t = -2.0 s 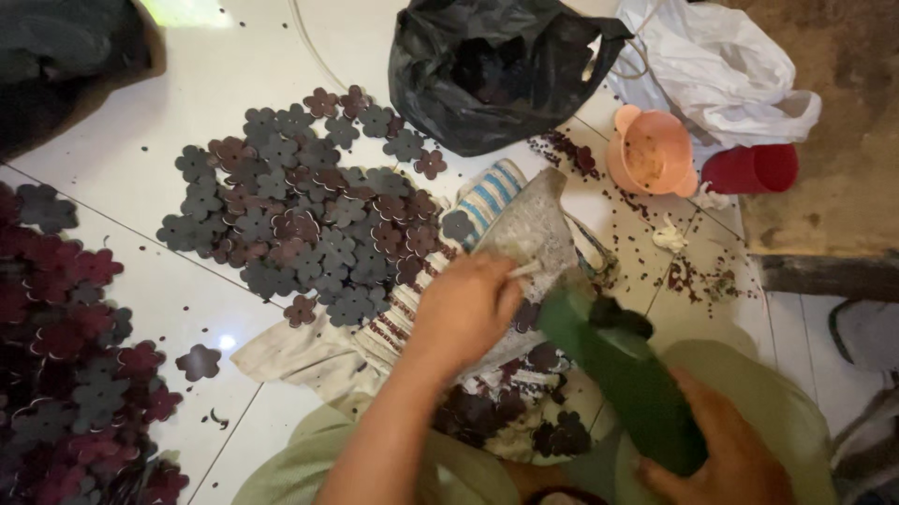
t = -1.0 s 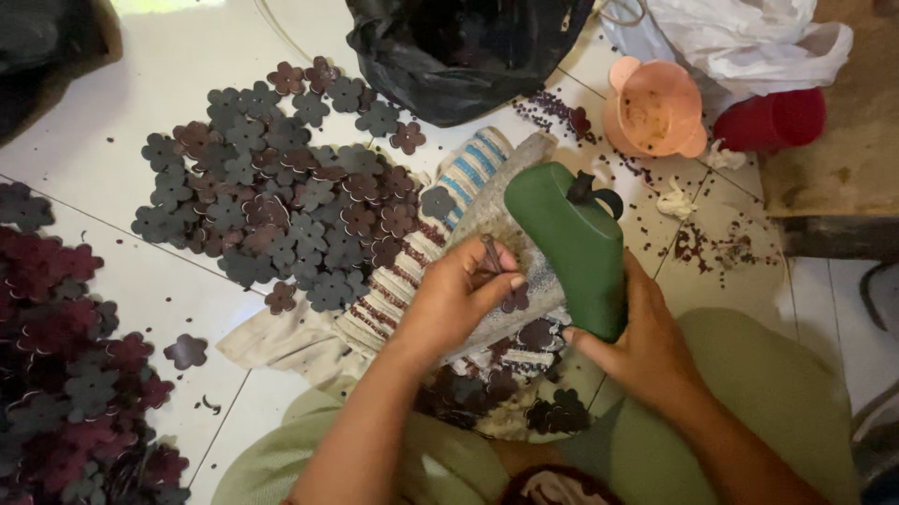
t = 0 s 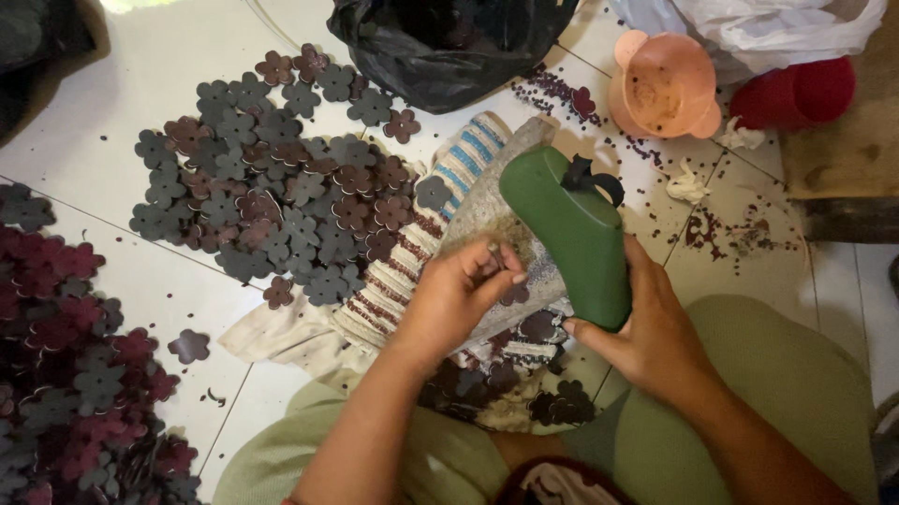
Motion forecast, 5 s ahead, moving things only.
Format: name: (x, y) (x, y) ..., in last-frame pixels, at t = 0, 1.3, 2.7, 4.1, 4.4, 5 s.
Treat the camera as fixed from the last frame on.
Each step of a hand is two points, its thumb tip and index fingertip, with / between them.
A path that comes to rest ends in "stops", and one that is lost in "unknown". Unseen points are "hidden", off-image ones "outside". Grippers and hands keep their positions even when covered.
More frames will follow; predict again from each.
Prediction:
green plastic shoe last: (575, 236) hidden (563, 209) (579, 218) (563, 206) (557, 204)
thin metal hole punch: (496, 255) hidden (525, 272) (450, 270) (482, 276) (487, 277)
left hand: (521, 279)/(516, 275) (560, 293)/(566, 273) (534, 286)/(523, 259) (476, 273)/(472, 251) (502, 287)/(497, 266) (507, 287)/(502, 270)
right hand: (572, 328)/(629, 233) (835, 432)/outside (573, 288)/(620, 181) (543, 291)/(538, 262) (570, 260)/(617, 179) (570, 264)/(609, 184)

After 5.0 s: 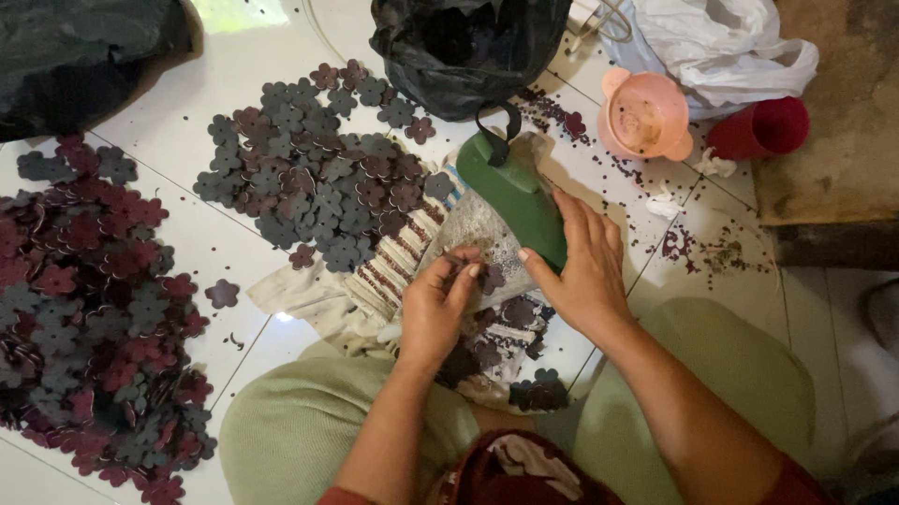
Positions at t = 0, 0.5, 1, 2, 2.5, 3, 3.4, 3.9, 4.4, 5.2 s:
green plastic shoe last: (520, 205) (517, 203) (832, 420) (557, 286) (565, 297) (573, 309) (562, 315) (510, 224) (524, 237) (524, 237)
thin metal hole punch: (458, 261) hidden hidden hidden hidden hidden hidden (472, 266) (318, 249) (426, 251)
left hand: (473, 270)/(472, 257) (491, 273)/(483, 269) (499, 274)/(495, 260) (494, 278)/(492, 273) (496, 275)/(495, 261) (486, 264)/(482, 257) (426, 242)/(429, 238) (475, 275)/(462, 264) (327, 234)/(335, 225) (445, 256)/(447, 245)
right hand: (527, 256)/(563, 192) (518, 272)/(566, 191) (593, 354)/(657, 263) (555, 372)/(609, 290) (687, 419)/(749, 272) (582, 379)/(618, 280) (572, 382)/(602, 287) (515, 287)/(559, 203) (478, 365)/(480, 349) (495, 273)/(499, 253)

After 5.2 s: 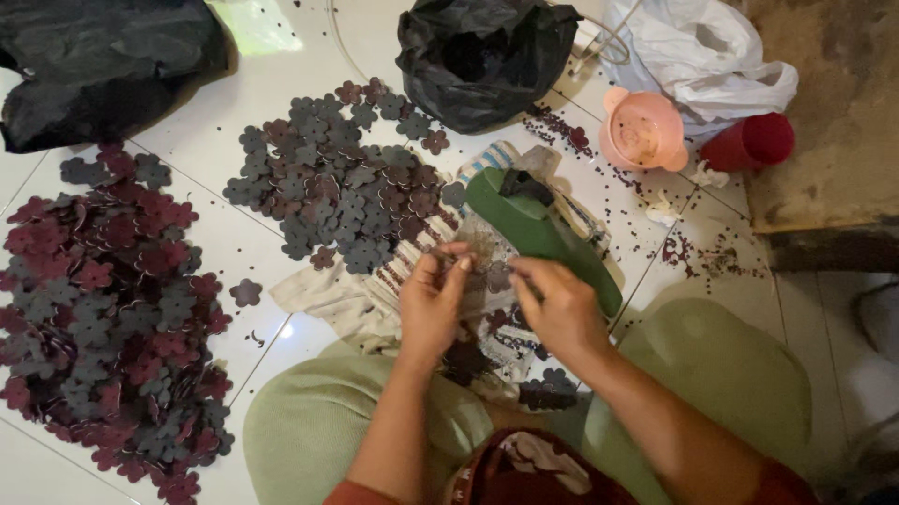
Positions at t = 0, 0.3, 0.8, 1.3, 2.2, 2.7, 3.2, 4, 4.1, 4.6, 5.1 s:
green plastic shoe last: (541, 238) (530, 230) (525, 226) (523, 226) (552, 293) (833, 422) (575, 282) (578, 309) (569, 319) (569, 320) (555, 244)
thin metal hole punch: (447, 257) (468, 257) (473, 258) hidden hidden hidden hidden hidden hidden hidden (494, 267)
left hand: (465, 262)/(466, 252) (485, 264)/(489, 252) (486, 264)/(491, 252) (506, 276)/(507, 262) (499, 289)/(500, 285) (511, 277)/(513, 261) (507, 283)/(512, 268) (502, 275)/(507, 259) (500, 274)/(503, 254) (481, 260)/(487, 255) (497, 277)/(487, 254)
right hand: (514, 277)/(517, 257) (544, 252)/(572, 203) (541, 254)/(563, 212) (528, 290)/(566, 207) (559, 372)/(598, 291) (603, 377)/(645, 300) (574, 382)/(617, 296) (581, 378)/(622, 292) (580, 388)/(616, 302) (582, 390)/(610, 295) (560, 309)/(600, 228)

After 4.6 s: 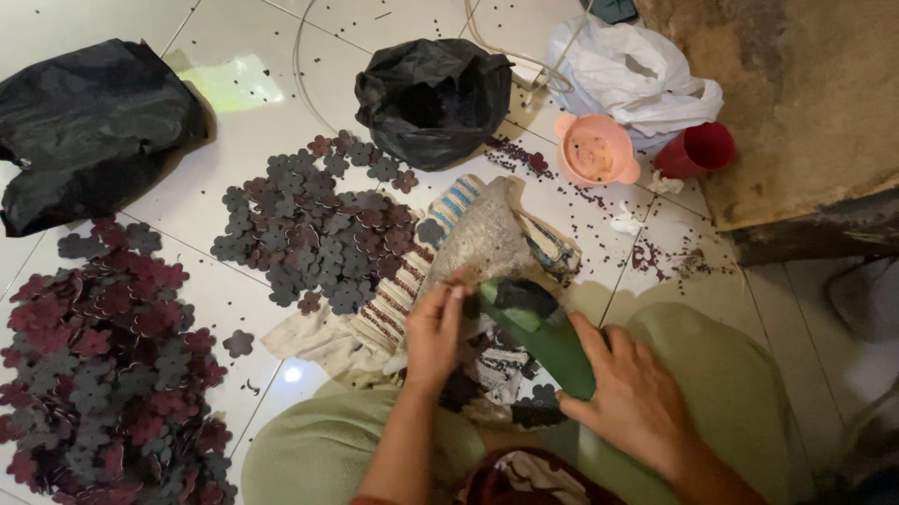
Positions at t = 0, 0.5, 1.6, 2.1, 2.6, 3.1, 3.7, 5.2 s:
green plastic shoe last: (545, 337) (525, 265) (518, 254) stops
thin metal hole punch: hidden (468, 294) (346, 280) (373, 256) (459, 303) (465, 309) (440, 282) (449, 303)
dark leather flower cutout: hidden hidden hidden (506, 391) (507, 352) (481, 339) (485, 375) (493, 340)
left hand: (455, 288)/(461, 282) (471, 302)/(459, 283) (360, 277)/(362, 264) (387, 255)/(397, 249) (477, 326)/(482, 311) (472, 328)/(483, 322) (443, 294)/(456, 281) (455, 324)/(462, 319)
right hand: (564, 403)/(578, 309) (535, 326)/(562, 246) (529, 401)/(523, 395) (524, 392)/(527, 381) (514, 340)/(520, 329) (488, 351)/(480, 320) (492, 372)/(494, 359) (513, 337)/(511, 328)

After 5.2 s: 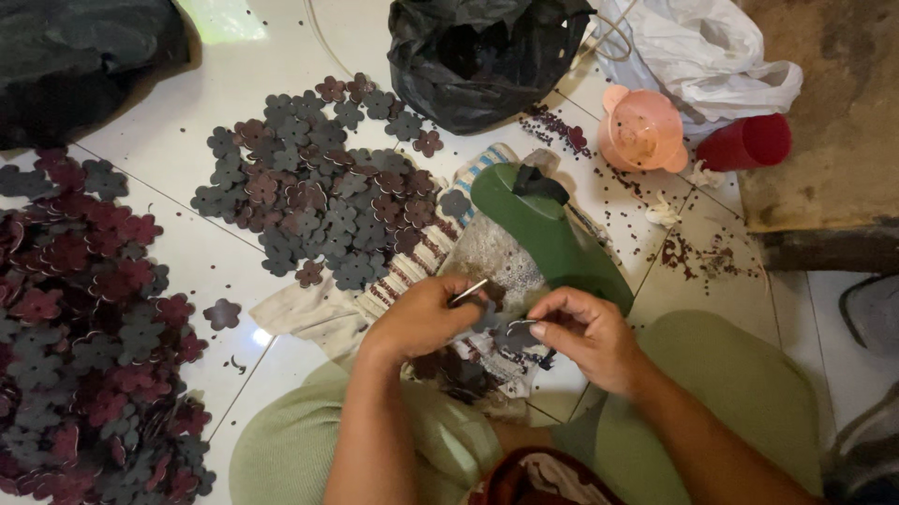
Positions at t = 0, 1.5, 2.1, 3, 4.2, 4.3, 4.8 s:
green plastic shoe last: (548, 238) (541, 233) (539, 233) (544, 236) (680, 352) (570, 299) (576, 310)
thin metal hole punch: (469, 290) (476, 263) (472, 262) hidden hidden hidden hidden
dark leather flower cutout: (515, 335) (488, 300) (488, 300) hidden hidden hidden hidden
left hand: (476, 314)/(482, 309) (488, 276)/(501, 268) (487, 276)/(498, 268) (502, 300)/(510, 279) stops
right hand: (536, 332)/(534, 322) (557, 289)/(585, 229) (556, 288)/(585, 230) (555, 319)/(595, 233) (602, 374)/(677, 292) (569, 389)/(615, 303) (680, 358)/(869, 323)

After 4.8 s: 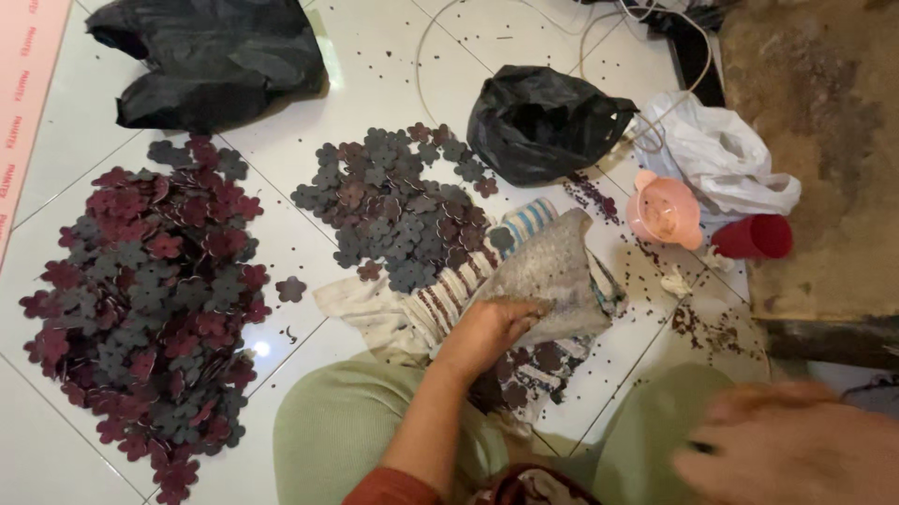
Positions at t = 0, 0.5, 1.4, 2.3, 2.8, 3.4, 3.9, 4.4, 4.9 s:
green plastic shoe last: (594, 353) (597, 365) (551, 275) (561, 277) (552, 268) (552, 268) (553, 271) (571, 324) (816, 465)
thin metal hole punch: hidden hidden (511, 315) (464, 276) (495, 287) (505, 290) hidden hidden hidden
left hand: (531, 325)/(540, 310) (519, 318)/(525, 304) (509, 325)/(511, 309) (481, 280)/(487, 268) (513, 289)/(517, 279) (518, 297)/(525, 291) (537, 313)/(541, 302) (530, 321)/(525, 319) (544, 311)/(547, 298)
right hand: (683, 398)/(841, 384) (592, 442)/(638, 364) (554, 332)/(585, 291) (525, 332)/(531, 321) (563, 300)/(598, 262) (563, 302)/(595, 267) (555, 333)/(600, 270) (583, 395)/(638, 334) (632, 423)/(632, 399)

